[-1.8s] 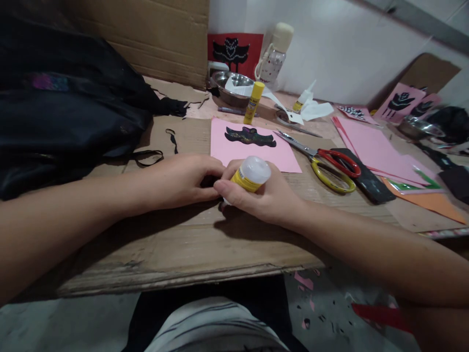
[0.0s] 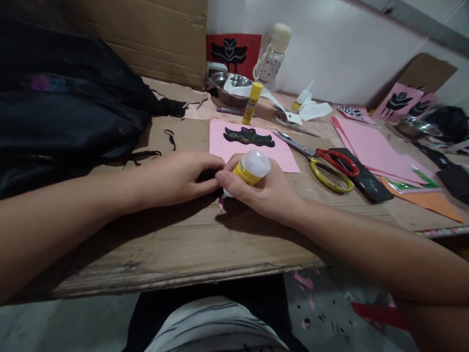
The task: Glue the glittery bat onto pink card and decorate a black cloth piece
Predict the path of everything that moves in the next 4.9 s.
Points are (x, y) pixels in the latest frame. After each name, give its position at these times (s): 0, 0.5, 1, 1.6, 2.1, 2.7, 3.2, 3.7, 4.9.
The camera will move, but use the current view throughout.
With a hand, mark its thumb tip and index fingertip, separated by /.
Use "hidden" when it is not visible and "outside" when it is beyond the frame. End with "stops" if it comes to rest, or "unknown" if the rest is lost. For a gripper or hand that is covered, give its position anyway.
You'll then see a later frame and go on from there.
clear glue bottle with yellow label: (248, 172) (255, 173) (253, 167) (247, 163) (247, 166) (247, 167) (244, 176) (263, 160) (298, 118)
right hand: (201, 184)/(222, 192) (207, 181)/(229, 193) (206, 174)/(226, 184) (212, 157)/(224, 176) (206, 170)/(224, 181) (201, 176)/(218, 187) (201, 189)/(219, 191) (227, 155)/(235, 173) (287, 120)/(290, 112)

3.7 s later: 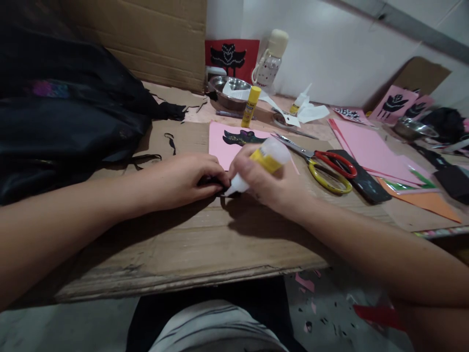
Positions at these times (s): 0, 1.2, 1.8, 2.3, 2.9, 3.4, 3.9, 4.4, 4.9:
clear glue bottle with yellow label: (261, 163) (296, 121) stops
black cloth piece: hidden (222, 209) (222, 209) (221, 216) (223, 221) (218, 208) stops
right hand: (226, 159)/(234, 177) (286, 122)/(288, 115) (283, 125)/(277, 126) (247, 291)/(221, 234) (241, 285)/(209, 212) outside/(203, 255) outside/(202, 257) (271, 350)/(201, 259) (263, 329)/(205, 260)

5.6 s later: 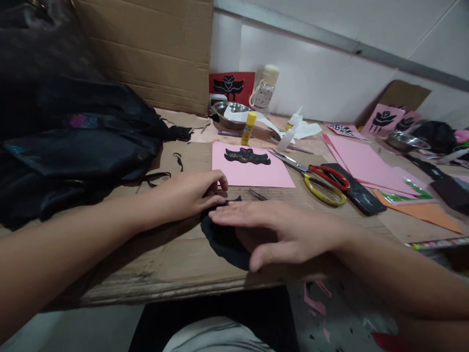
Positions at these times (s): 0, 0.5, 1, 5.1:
black cloth piece: (224, 235) (216, 224) (234, 189) (196, 201)
pointed pink paper strip: hidden hidden (230, 196) (196, 200)
left hand: (222, 198)/(220, 194) (223, 192)/(222, 190) (237, 175)/(229, 191) unknown
right hand: (246, 289)/(206, 228) (222, 252)/(220, 252) (242, 167)/(246, 172) (265, 200)/(257, 204)

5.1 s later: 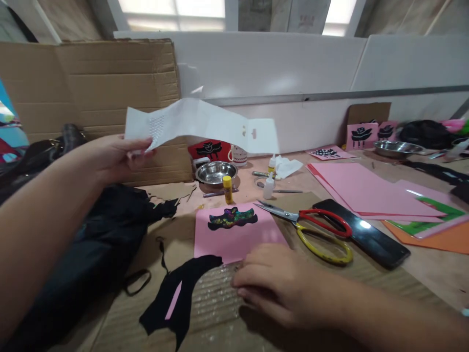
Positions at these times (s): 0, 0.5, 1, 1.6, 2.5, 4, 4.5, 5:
white rhinestone sticker sheet: hidden (231, 234) (230, 237) (224, 241) stops
short pink paper strip: hidden hidden (181, 254) (178, 268) hidden (183, 263) (182, 264) (180, 266)
right hand: (237, 303)/(235, 304) (192, 329)/(191, 319) (176, 278)/(184, 257) (168, 281)/(181, 264) (187, 258)/(187, 264) (184, 265)/(188, 263) (188, 280)/(186, 271) (179, 282)/(185, 272)

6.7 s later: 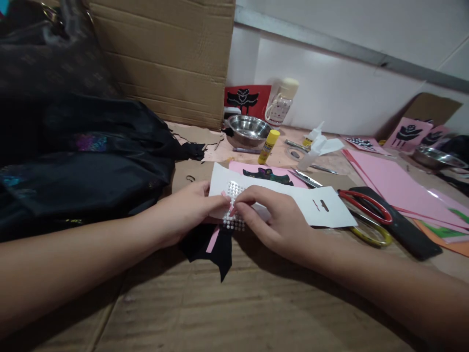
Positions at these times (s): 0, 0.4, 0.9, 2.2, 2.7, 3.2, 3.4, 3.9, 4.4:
white rhinestone sticker sheet: (280, 197) (272, 196) (277, 13) (263, 135) (272, 135) stops
short pink paper strip: (232, 208) (254, 200) hidden hidden hidden hidden hidden (274, 251) (282, 257)
right hand: (237, 206)/(233, 213) (255, 188)/(259, 201) (271, 291)/(271, 300) (288, 292)/(268, 276) (279, 287)/(268, 279) (297, 257)/(289, 262) (293, 234)/(291, 239) (279, 270)/(267, 258) (281, 260)/(279, 259)

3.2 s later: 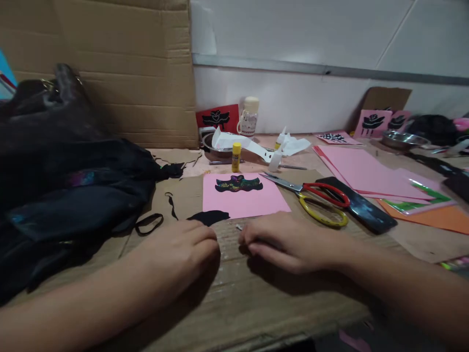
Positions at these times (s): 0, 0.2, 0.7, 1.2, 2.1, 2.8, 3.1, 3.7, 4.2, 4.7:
clear glue bottle with yellow label: (276, 160) (276, 160) (276, 160) (276, 160) (287, 145) (266, 199) (259, 206) (253, 212) (246, 201) (256, 206)
short pink paper strip: hidden hidden (222, 240) (227, 243) (232, 243) (233, 245) (234, 245) (232, 246) (236, 245) (236, 245)
right hand: (250, 244)/(247, 250) (252, 226)/(253, 231) (237, 257)/(231, 250) (236, 248)/(241, 250) (280, 141)/(276, 144) (246, 176)/(258, 190) (243, 187)/(244, 213) (229, 203)/(244, 220) (221, 215)/(230, 200) (234, 196)/(243, 207)

